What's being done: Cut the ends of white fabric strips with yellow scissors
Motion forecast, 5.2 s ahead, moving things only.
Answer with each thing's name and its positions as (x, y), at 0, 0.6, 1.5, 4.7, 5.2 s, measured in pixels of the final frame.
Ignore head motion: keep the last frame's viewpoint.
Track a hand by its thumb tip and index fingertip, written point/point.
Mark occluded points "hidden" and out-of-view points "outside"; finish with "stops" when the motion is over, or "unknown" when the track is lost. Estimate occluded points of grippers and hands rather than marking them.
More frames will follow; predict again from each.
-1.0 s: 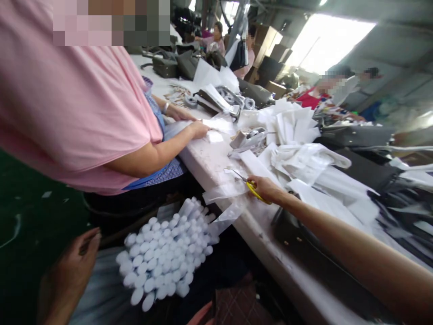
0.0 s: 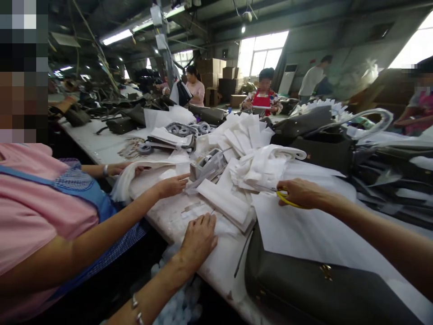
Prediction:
yellow-handled scissors: (281, 195) (267, 208) (235, 195) (227, 199) (234, 207)
left hand: (212, 235)/(213, 217) (202, 223)/(211, 213) (197, 226)/(202, 217) unknown
right hand: (280, 201)/(277, 192) (276, 217)/(266, 204) (237, 197)/(238, 191) (216, 227)/(211, 209) (296, 213)/(288, 198)

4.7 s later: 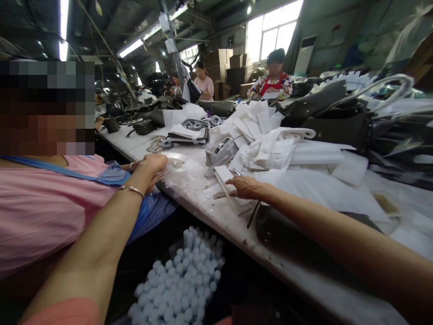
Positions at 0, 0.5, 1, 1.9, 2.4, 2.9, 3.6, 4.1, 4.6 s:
dark olive handbag with gold clasp: (315, 237) (315, 237) (315, 237) (301, 230) (293, 234) (310, 238) (331, 241) stops
right hand: (231, 196)/(226, 184) (295, 176)/(290, 167) outside/(426, 223) (400, 262)/(379, 246) (391, 261)/(399, 268) (414, 217)/(394, 207) (403, 203)/(390, 202) (301, 174)/(306, 173) (285, 147)/(280, 141)

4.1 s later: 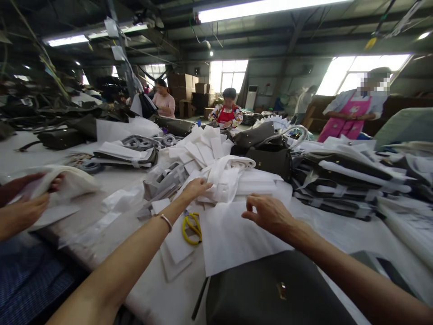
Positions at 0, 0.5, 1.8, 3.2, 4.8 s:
bundle of long white fabric strips: (223, 177) (219, 180) (232, 159) (240, 159) (241, 161)
left hand: (213, 184)/(206, 189) (216, 180)/(211, 181) (219, 168)/(221, 159) (206, 179)/(207, 166) (243, 157)/(236, 152)
right hand: (245, 214)/(249, 211) (231, 181)/(227, 173) (232, 120)/(239, 122) (261, 85)/(272, 82) unknown

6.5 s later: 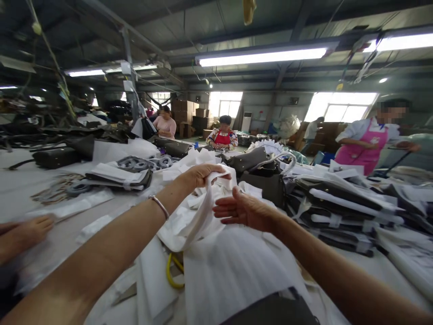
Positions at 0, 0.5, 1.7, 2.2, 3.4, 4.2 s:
bundle of long white fabric strips: (203, 199) (105, 285) hidden hidden (211, 256) (192, 305)
left hand: (227, 173)/(229, 174) (157, 187)/(156, 189) unknown
right hand: (232, 185)/(221, 206) (174, 170)/(152, 183) unknown

